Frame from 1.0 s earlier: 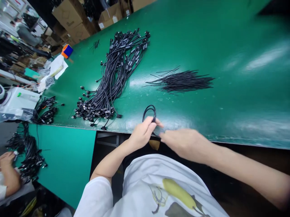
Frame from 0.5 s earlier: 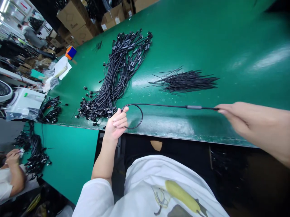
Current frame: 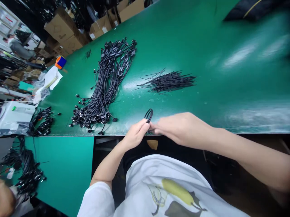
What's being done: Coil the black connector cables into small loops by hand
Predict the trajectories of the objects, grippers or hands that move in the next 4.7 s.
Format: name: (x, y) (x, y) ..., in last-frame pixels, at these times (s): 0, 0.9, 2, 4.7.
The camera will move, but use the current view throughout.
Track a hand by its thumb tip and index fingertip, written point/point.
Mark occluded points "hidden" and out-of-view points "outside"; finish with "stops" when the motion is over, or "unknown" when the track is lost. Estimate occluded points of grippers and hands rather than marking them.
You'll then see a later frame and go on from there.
black connector cable: (149, 118) (163, 123) (171, 140) (159, 116)
left hand: (149, 124)/(153, 127) (169, 130)/(164, 124) (172, 133)/(182, 143) (150, 120)/(154, 119)
right hand: (158, 126)/(159, 128) (164, 113)/(162, 115) (186, 113)/(173, 124) (152, 119)/(157, 124)

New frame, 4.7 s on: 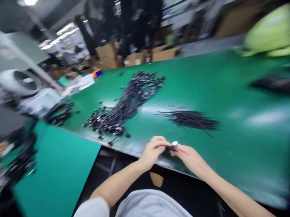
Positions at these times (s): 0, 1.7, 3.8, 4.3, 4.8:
black connector cable: (171, 148) (179, 148) outside stops
left hand: (168, 148)/(172, 148) (170, 158)/(184, 153) (225, 180)/(283, 195) unknown

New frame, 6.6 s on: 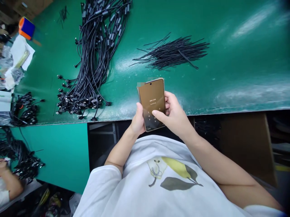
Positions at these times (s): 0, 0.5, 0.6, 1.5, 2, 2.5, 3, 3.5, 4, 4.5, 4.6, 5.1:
smartphone: (152, 105) (155, 104) (155, 104) (156, 100) stops
left hand: (134, 103)/(152, 95) (137, 101)/(155, 95) (137, 101)/(155, 95) (140, 95)/(165, 91) (139, 95)/(164, 94) (141, 95)/(166, 93) (141, 95)/(161, 93) (140, 95)/(162, 93) (140, 95)/(164, 93) (139, 97)/(163, 95) (139, 97)/(163, 94) (139, 95)/(165, 93)
right hand: (152, 111)/(157, 92) (156, 111)/(160, 93) (157, 110)/(160, 92) (171, 98)/(163, 90) (170, 100)/(163, 90) (169, 100)/(163, 90) stops

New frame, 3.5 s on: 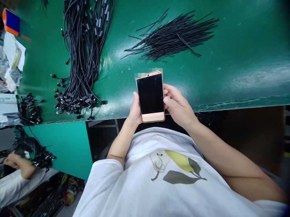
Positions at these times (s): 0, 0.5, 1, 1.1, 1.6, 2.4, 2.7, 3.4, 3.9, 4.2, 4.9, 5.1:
right hand: (162, 98)/(158, 85) (164, 98)/(158, 85) (164, 98)/(159, 86) (164, 98)/(159, 86) (163, 99)/(158, 84) (153, 112)/(160, 82) (151, 113)/(160, 82) (150, 111)/(159, 82) (151, 111)/(159, 81) (153, 110)/(159, 83) (159, 105)/(159, 83) (159, 106)/(158, 83)

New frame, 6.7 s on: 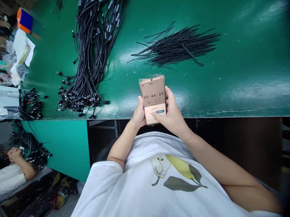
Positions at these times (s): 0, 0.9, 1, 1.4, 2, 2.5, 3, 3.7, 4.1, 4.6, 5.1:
right hand: (152, 114)/(164, 87) (153, 115)/(163, 87) (154, 114)/(163, 87) (156, 114)/(164, 87) (152, 114)/(164, 87) (160, 116)/(166, 85) (159, 121)/(165, 89) (157, 121)/(165, 90) stops

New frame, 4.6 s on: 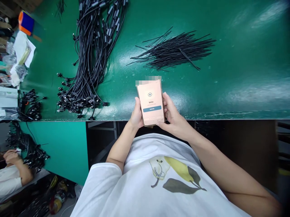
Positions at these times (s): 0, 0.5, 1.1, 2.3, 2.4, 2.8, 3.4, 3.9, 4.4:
right hand: (154, 122)/(162, 93) (155, 122)/(162, 93) (155, 123)/(163, 93) (160, 108)/(163, 95) (160, 108)/(163, 95) (161, 108)/(164, 95) (156, 124)/(163, 93) stops

